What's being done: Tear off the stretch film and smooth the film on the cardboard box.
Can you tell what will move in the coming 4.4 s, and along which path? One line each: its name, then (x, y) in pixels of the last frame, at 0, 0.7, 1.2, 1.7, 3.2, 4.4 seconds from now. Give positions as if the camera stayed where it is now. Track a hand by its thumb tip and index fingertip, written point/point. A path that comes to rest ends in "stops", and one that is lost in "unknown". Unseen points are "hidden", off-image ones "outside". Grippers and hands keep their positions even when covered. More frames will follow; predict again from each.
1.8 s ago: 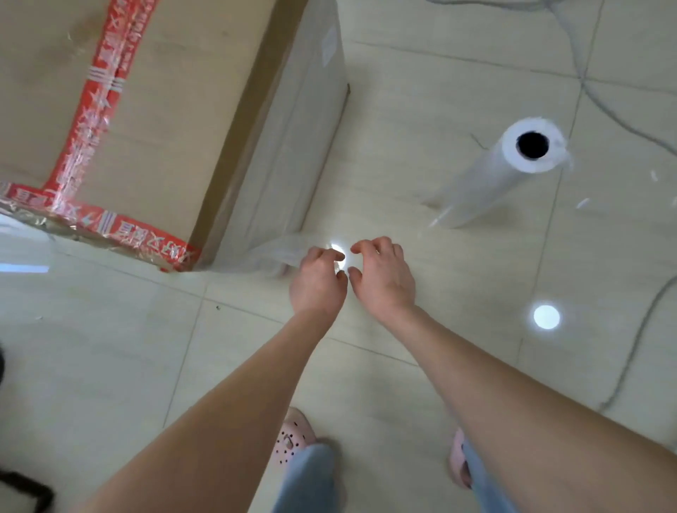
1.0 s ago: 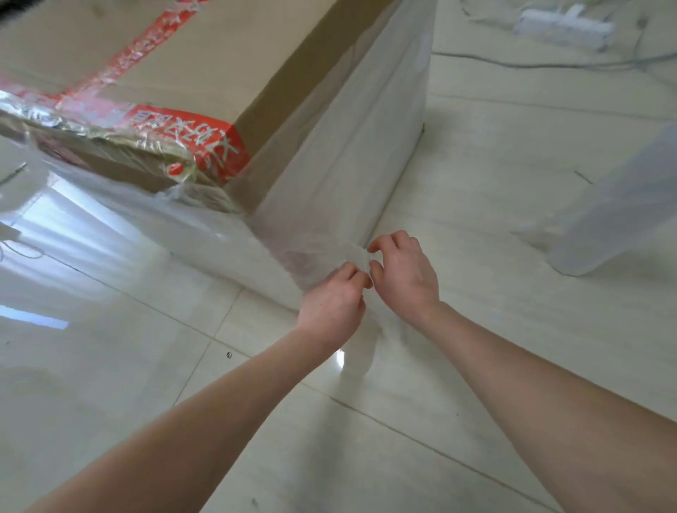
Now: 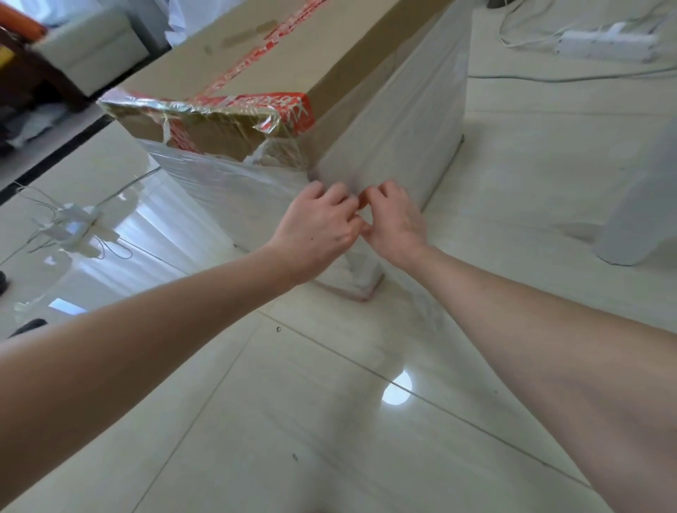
clear stretch film sheet: (354, 243) (368, 214) (382, 210) (383, 197) (403, 160) (407, 149)
left hand: (338, 225)/(338, 234) (356, 175)/(351, 175) (406, 178)/(389, 148) (401, 121)/(398, 128) (454, 89)/(451, 99) (445, 122)/(471, 89)
right hand: (355, 218)/(361, 203) (358, 220)/(379, 184) (404, 160)/(402, 163) (423, 178)/(432, 152) (465, 112)/(460, 121) (458, 98)/(452, 106)

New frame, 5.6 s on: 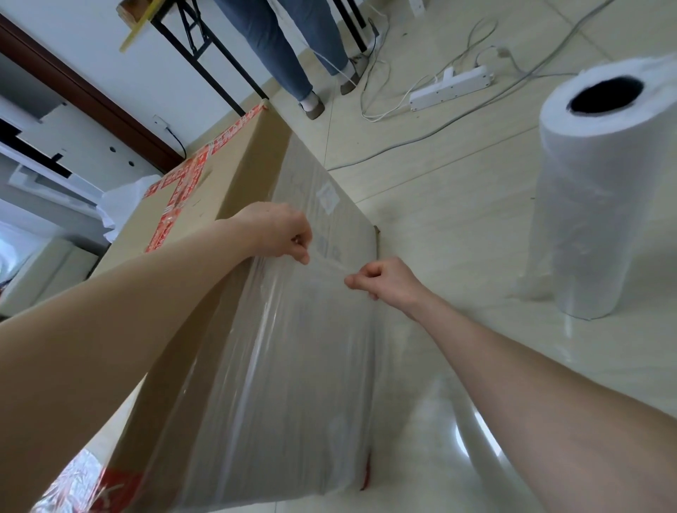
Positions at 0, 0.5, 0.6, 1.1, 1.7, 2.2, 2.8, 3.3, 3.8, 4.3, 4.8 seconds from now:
clear stretch film sheet: (307, 333) (312, 334) (312, 336) (309, 331) (305, 320) (296, 344) (300, 325) (302, 327) (307, 340) (307, 346) (300, 347)
left hand: (310, 258)/(297, 251) (298, 257)/(287, 246) (297, 256)/(286, 244) (296, 251)/(285, 241) (293, 233)/(282, 227) (335, 314)/(347, 290) (312, 276)/(316, 234) (318, 250)/(327, 224) (323, 269)/(332, 242) (330, 294)/(330, 250) (333, 322)/(341, 284)
right hand: (342, 282)/(355, 290) (377, 298)/(385, 303) (378, 298)/(384, 302) (374, 296)/(377, 297) (368, 294)/(371, 291) (355, 305)/(371, 295) (347, 278)/(363, 274) (359, 280)/(375, 279) (343, 284)/(364, 279) (353, 293)/(374, 287) (334, 302)/(347, 288)

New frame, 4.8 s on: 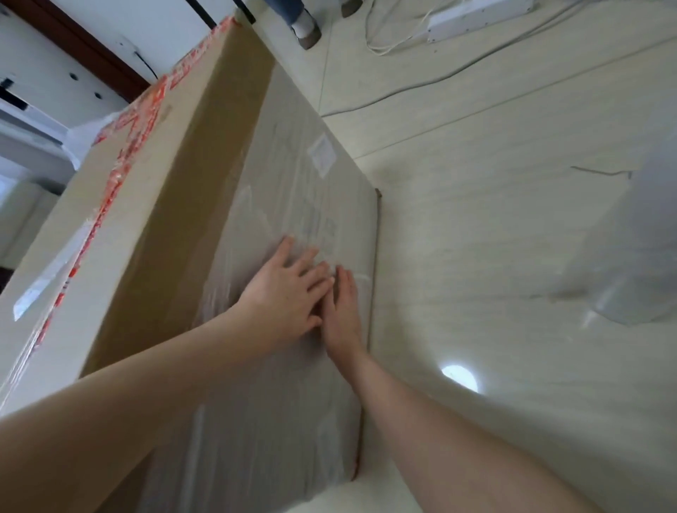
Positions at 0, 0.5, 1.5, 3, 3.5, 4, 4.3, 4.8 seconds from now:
clear stretch film sheet: (286, 338) (289, 305) (287, 309) (273, 318) (293, 318) (290, 327) (295, 317) (286, 332)
left hand: (324, 314)/(335, 267) (311, 241)/(319, 198) (322, 240)/(330, 200) (300, 254)/(311, 213) (338, 271)/(344, 229) (328, 283)/(336, 240) (334, 261)/(335, 219) (327, 287)/(332, 238)
right hand: (327, 285)/(342, 267) (344, 253)/(360, 245) (354, 250)/(369, 244) (308, 243)/(327, 223) (350, 255)/(366, 244) (342, 258)/(361, 247) (357, 246)/(373, 239) (329, 259)/(342, 239)

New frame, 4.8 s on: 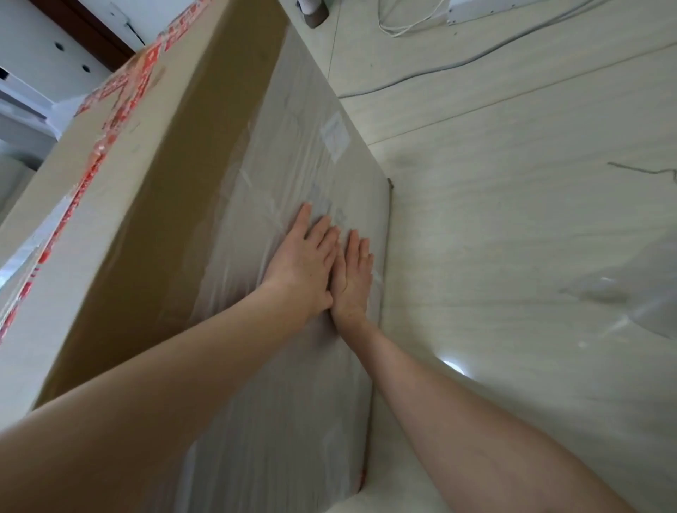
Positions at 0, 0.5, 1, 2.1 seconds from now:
clear stretch film sheet: (291, 333) (296, 311) (276, 313) (293, 322)
left hand: (340, 285)/(346, 231) (338, 245)/(340, 192) (318, 229)/(326, 184) (339, 258)/(346, 217)
right hand: (340, 253)/(354, 232) (355, 233)/(371, 220) (311, 232)/(335, 208) (354, 254)/(373, 247)

